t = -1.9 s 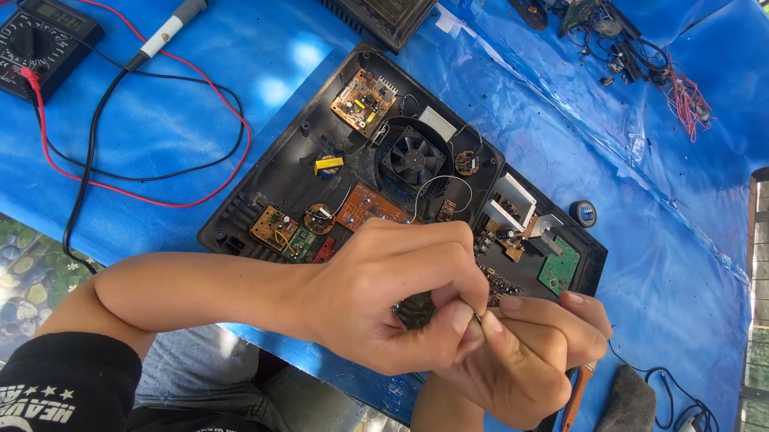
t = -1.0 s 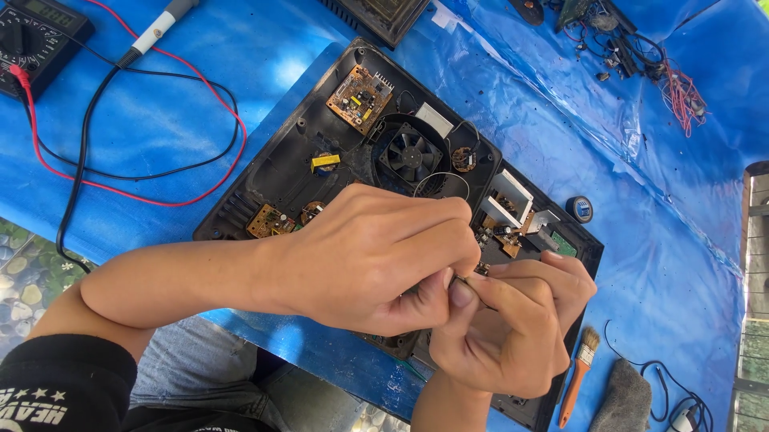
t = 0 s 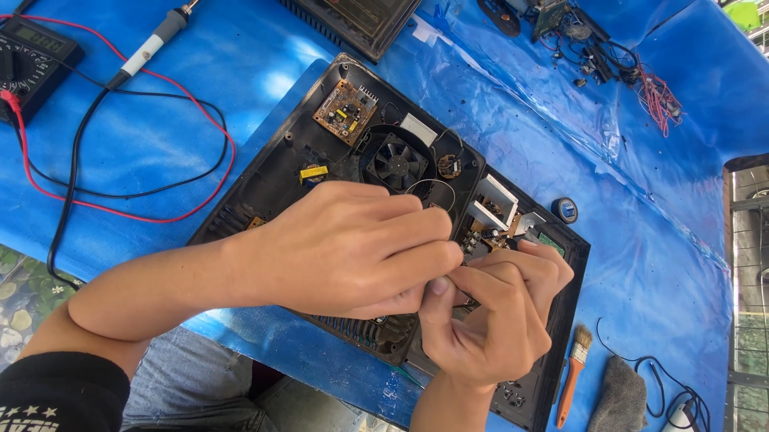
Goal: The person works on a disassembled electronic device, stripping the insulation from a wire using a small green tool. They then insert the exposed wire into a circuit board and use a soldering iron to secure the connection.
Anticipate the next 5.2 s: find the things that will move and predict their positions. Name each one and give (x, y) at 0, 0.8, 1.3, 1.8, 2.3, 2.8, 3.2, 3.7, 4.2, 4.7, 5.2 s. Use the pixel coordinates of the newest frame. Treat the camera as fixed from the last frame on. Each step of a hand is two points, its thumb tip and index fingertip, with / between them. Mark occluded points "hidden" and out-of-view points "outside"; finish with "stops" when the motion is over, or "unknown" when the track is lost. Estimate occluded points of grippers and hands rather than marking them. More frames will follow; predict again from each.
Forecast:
left hand: (431, 248)/(423, 260) (430, 253)/(399, 269) (438, 251)/(400, 271) (430, 257)/(407, 265) (425, 244)/(407, 262) (441, 252)/(423, 261) (444, 248)/(421, 257) (437, 246)/(414, 252) (422, 234)/(413, 246) (421, 238)/(417, 243) (423, 240)/(416, 240)
right hand: (446, 267)/(451, 282) (440, 271)/(450, 292) (443, 268)/(455, 290) (440, 268)/(452, 287) (444, 267)/(450, 277) (452, 267)/(454, 275) (456, 263)/(454, 266) (451, 257)/(453, 266) (449, 255)/(453, 264) stops

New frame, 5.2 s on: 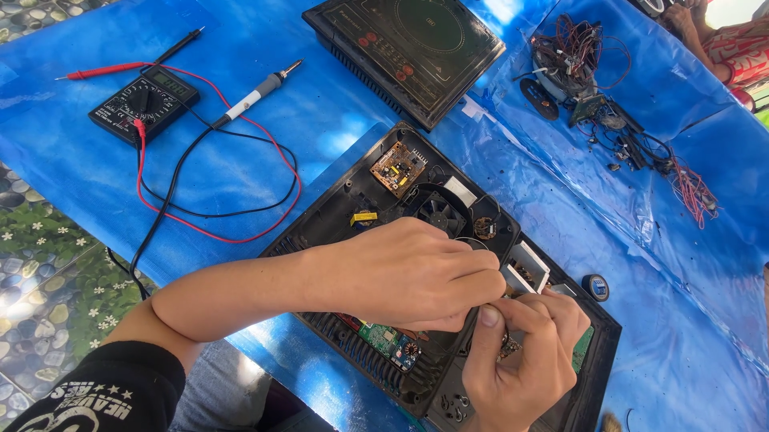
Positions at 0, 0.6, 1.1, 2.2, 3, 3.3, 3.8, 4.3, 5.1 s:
left hand: (470, 289)/(466, 288) (470, 302)/(465, 291) (475, 295)/(459, 294) (472, 290)/(445, 303) (477, 297)/(457, 319) (483, 296)/(455, 311) (481, 299)/(457, 314) (480, 301)/(465, 321) (486, 310)/(469, 324)
right hand: (490, 304)/(494, 311) (484, 304)/(487, 319) (490, 307)/(491, 312) (480, 310)/(485, 322) (487, 330)/(489, 335) (484, 321)/(487, 328) (484, 322)/(484, 325) (494, 328)/(494, 331) (493, 321)/(495, 331)

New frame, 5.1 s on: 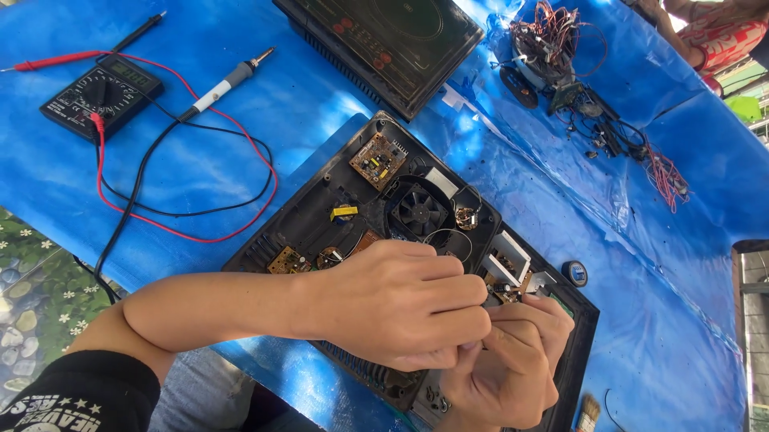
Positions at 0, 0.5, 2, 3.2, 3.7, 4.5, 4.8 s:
thin black wire: hidden hidden (471, 307) (468, 301) (467, 307) (470, 320) (472, 325)
left hand: (468, 311)/(451, 325) (471, 283)/(450, 287) (455, 286)/(452, 297) (449, 287)/(460, 285) (458, 286)/(443, 294) (464, 300)/(440, 312) (458, 289)/(441, 303)
right hand: (475, 320)/(478, 329) (476, 296)/(480, 299) (481, 305)/(475, 311) (470, 300)/(475, 306) (469, 300)/(472, 307) (473, 323)/(479, 325) (470, 324)/(476, 328)

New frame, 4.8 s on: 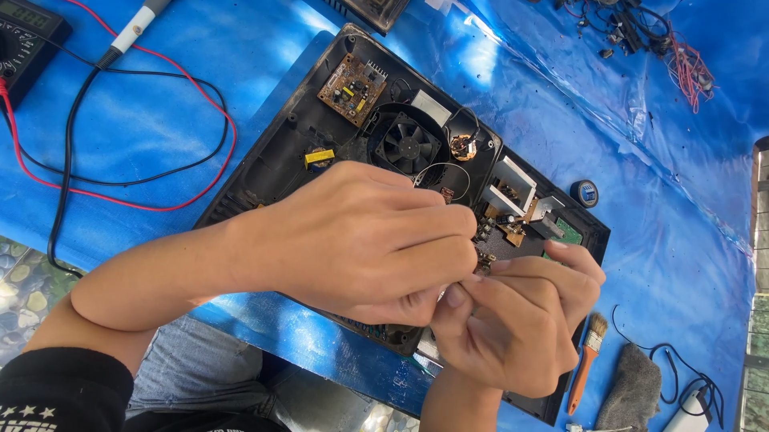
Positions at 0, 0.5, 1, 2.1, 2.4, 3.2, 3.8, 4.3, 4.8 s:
thin black wire: (463, 284) (481, 278) hidden (495, 298) hidden hidden hidden hidden hidden
left hand: (442, 244)/(421, 265) (465, 236)/(431, 256) (465, 237)/(428, 255) (456, 259)/(418, 290) (457, 242)/(423, 264) (458, 230)/(434, 257) (459, 245)/(437, 246) (445, 255)/(429, 252) (467, 276)/(445, 263)
right hand: (461, 282)/(470, 283) (475, 273)/(481, 267) (466, 256)/(475, 263) (467, 271)/(475, 275) (467, 256)/(479, 266) (464, 252)/(474, 274) (463, 253)/(471, 256) (464, 257)/(470, 269) (461, 259)/(470, 272)

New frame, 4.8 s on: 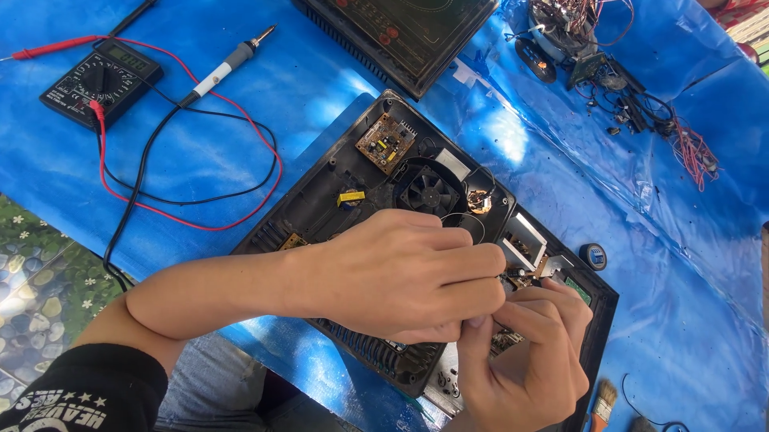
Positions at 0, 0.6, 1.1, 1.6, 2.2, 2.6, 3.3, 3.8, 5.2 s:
thin black wire: hidden (509, 326) (505, 328) (482, 303) (496, 324) (497, 323) (504, 320) (516, 312) (503, 306)
left hand: (486, 311)/(469, 295) (479, 316)/(474, 297) (466, 287)/(466, 296) (461, 278)/(465, 284) (454, 281)/(441, 278) (459, 286)/(450, 284) (457, 298)/(462, 300) (445, 258)/(469, 277) (463, 268)/(452, 276)
right hand: (481, 295)/(489, 308) (480, 302)/(488, 307) (482, 307)/(488, 312) (488, 305)/(492, 306) (473, 290)/(477, 301) (474, 295)/(482, 301) (481, 303)/(483, 305) (498, 298)/(487, 305) (489, 291)/(480, 298)

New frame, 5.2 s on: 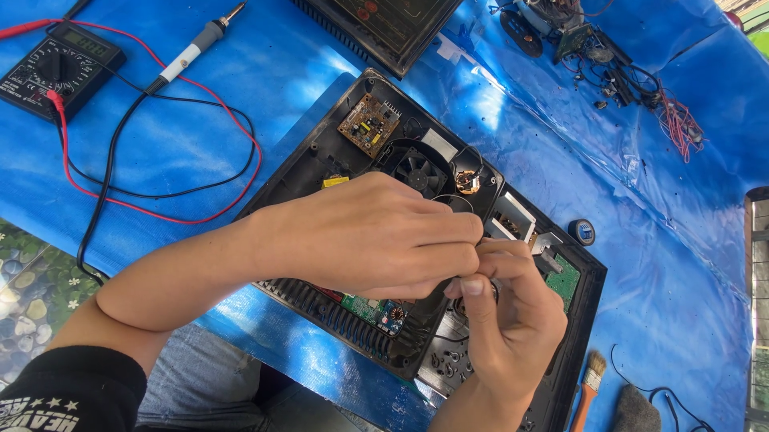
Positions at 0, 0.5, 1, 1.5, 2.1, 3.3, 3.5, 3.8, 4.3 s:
thin black wire: (490, 288) (497, 291) (479, 290) (491, 295) (480, 285) hidden hidden hidden (461, 275)
left hand: (448, 251)/(437, 260) (455, 259)/(433, 262) (446, 269)/(462, 281) (473, 248)/(410, 236) (462, 230)/(463, 250) (454, 263)/(444, 260) (460, 271)/(456, 267) (460, 273)/(457, 269) (447, 252)/(438, 257)
right hand: (476, 273)/(467, 280) (478, 277)/(469, 286) (493, 291)/(481, 286) (500, 298)/(495, 289) (483, 290)/(492, 286) (457, 259)/(464, 268) (467, 261)/(470, 280) (469, 263)/(473, 279) (467, 267)/(472, 277)

